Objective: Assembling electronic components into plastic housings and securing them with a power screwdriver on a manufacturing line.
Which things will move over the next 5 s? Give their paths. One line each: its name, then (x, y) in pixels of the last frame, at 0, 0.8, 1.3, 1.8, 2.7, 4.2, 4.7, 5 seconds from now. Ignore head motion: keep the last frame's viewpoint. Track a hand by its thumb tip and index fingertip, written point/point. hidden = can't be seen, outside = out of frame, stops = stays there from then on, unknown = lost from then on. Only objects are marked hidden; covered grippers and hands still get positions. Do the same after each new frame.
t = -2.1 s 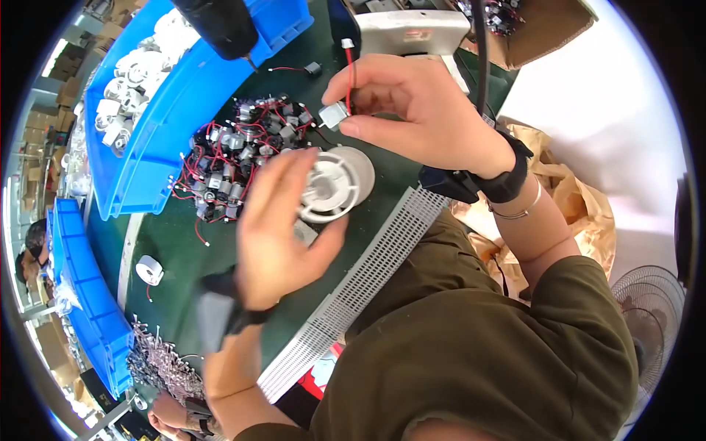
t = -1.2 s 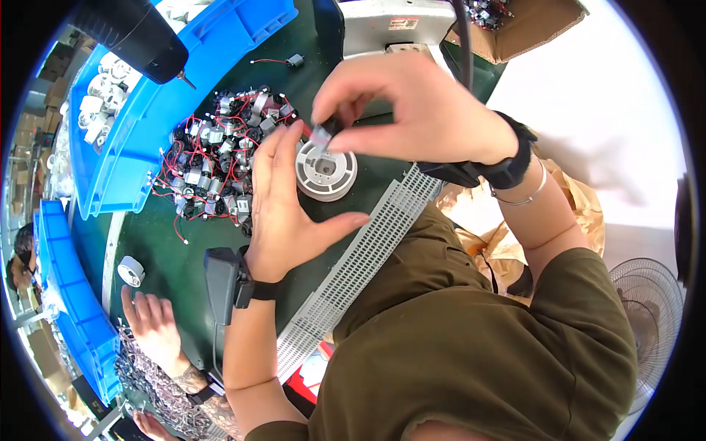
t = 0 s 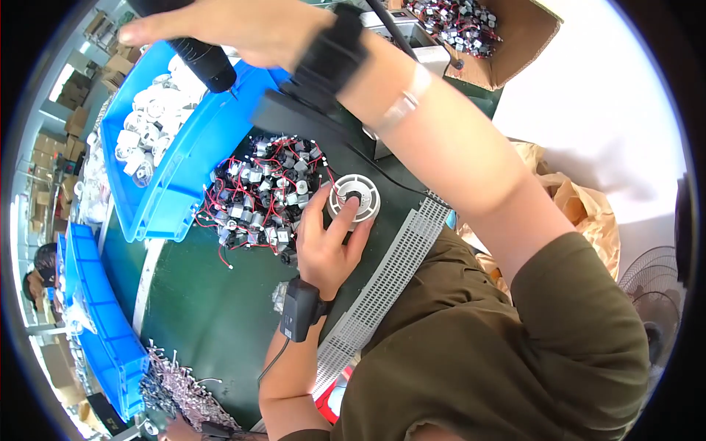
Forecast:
black power screwdriver: (199, 53) (436, 80) (433, 84) (455, 97) (382, 147) (197, 57) stops
round white plastic housing: (354, 200) (344, 201) (343, 202) (348, 199) (351, 199) (165, 289) stops
small motor with red wire: (353, 198) (338, 205) (338, 205) (346, 199) (351, 198) hidden hidden hidden
small motor with red wire: hidden hidden hidden hidden hidden hidden (241, 165) (314, 176)
left hand: (365, 219)/(356, 198) (345, 229)/(340, 204) (344, 230)/(341, 202) (356, 223)/(345, 200) (363, 221)/(349, 199) (120, 221)/(104, 216) (149, 167)/(139, 156) (132, 155)/(123, 143)
right hand: (134, 29)/outside (433, 31)/outside (432, 35)/outside (452, 54)/(426, 1) (354, 115)/(328, 53) (261, 174)/(256, 169) (251, 179)/(229, 169) (319, 181)/(299, 143)

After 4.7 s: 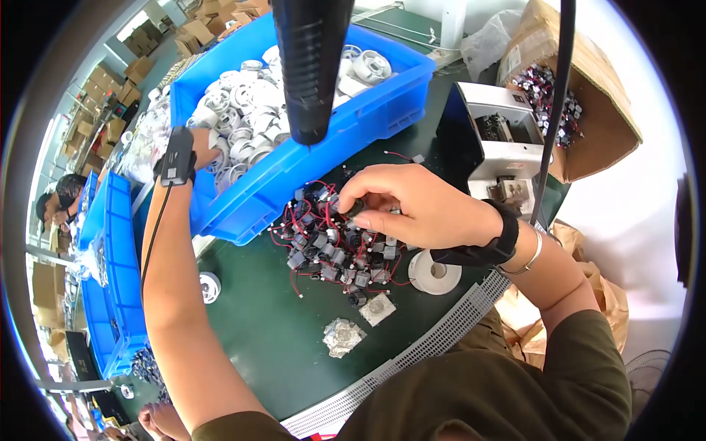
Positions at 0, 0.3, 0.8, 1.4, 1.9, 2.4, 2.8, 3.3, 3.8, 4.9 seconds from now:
black power screwdriver: (311, 61) (311, 61) (311, 61) (311, 61) (311, 61) (311, 61) (311, 61) (510, 137) (524, 171) (504, 189)
round white plastic housing: hidden (206, 123) (424, 263) (418, 261) (421, 259) (424, 260) (421, 259) (429, 255) (411, 264) (422, 259)
small motor with red wire: (353, 207) (428, 246) (474, 236) (470, 235) (444, 254) (440, 256) (438, 257) (435, 258) (418, 265) (430, 262)
left hand: (217, 151)/(208, 136) (213, 141)/(204, 122) (440, 284)/(446, 243) (441, 284)/(419, 245) (432, 278)/(417, 241) (433, 284)/(428, 230) (425, 279)/(425, 261) (428, 281)/(437, 260) (411, 286)/(420, 266) (425, 283)/(432, 265)
right hand: (360, 224)/(340, 207) (431, 252)/(420, 209) (478, 251)/(472, 216) (479, 244)/(477, 214) (456, 261)/(450, 244) (455, 267)/(438, 267) (400, 149)/(434, 54) (621, 140)/(588, 70) (556, 158)/(558, 106) (562, 212)/(537, 136)

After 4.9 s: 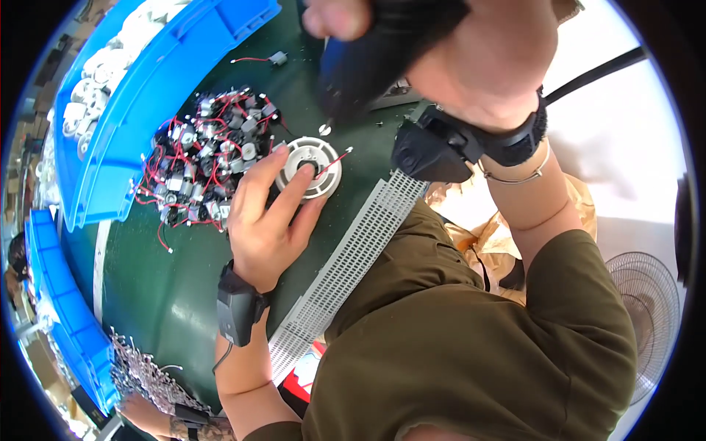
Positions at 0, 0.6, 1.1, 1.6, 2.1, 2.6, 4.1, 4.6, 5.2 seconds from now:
black power screwdriver: (381, 50) (310, 94) (302, 108) outside (160, 18) stops
round white plastic housing: (308, 169) (312, 163) (316, 162) (281, 163) (102, 267) (104, 283) hidden hidden hidden
round white plastic housing: hidden hidden hidden hidden hidden hidden (113, 129) (161, 171) (305, 171)
small motor with red wire: hidden hidden hidden hidden hidden hidden (282, 152) (314, 124) (305, 164)
left hand: (313, 197)/(307, 171) (315, 195)/(310, 168) (317, 196)/(309, 165) (286, 192)/(265, 174) (103, 265)/(91, 271) (87, 131)/(81, 121) (113, 151)/(114, 118) (187, 203)/(136, 144) (305, 199)/(296, 135)
right hand: outside (213, 61)/(222, 2) (202, 92)/(212, 36) unknown

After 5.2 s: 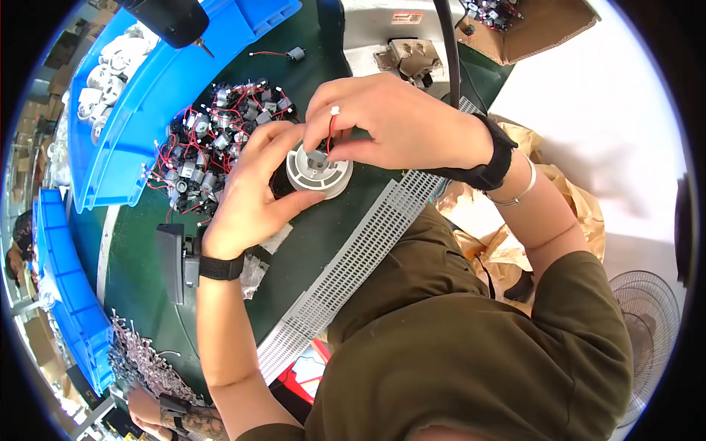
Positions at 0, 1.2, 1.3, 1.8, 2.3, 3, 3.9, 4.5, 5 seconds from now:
black power screwdriver: (171, 18) outside outside (446, 28) (459, 48) (315, 81) (308, 100) (223, 8) (223, 8)
round white plastic housing: (318, 165) (320, 161) (313, 165) (303, 170) (307, 167) (323, 159) (324, 158) (109, 237) (121, 264)
small motor with red wire: (318, 158) (319, 162) (312, 165) (303, 170) (307, 168) (321, 159) (323, 156) hidden hidden
left hand: (316, 193)/(311, 130) (328, 188)/(315, 163) (321, 190)/(309, 163) (310, 196)/(302, 166) (312, 192)/(304, 162) (332, 182)/(316, 159) (334, 182)/(317, 161) (115, 227)/(99, 233) (79, 218)/(66, 218)

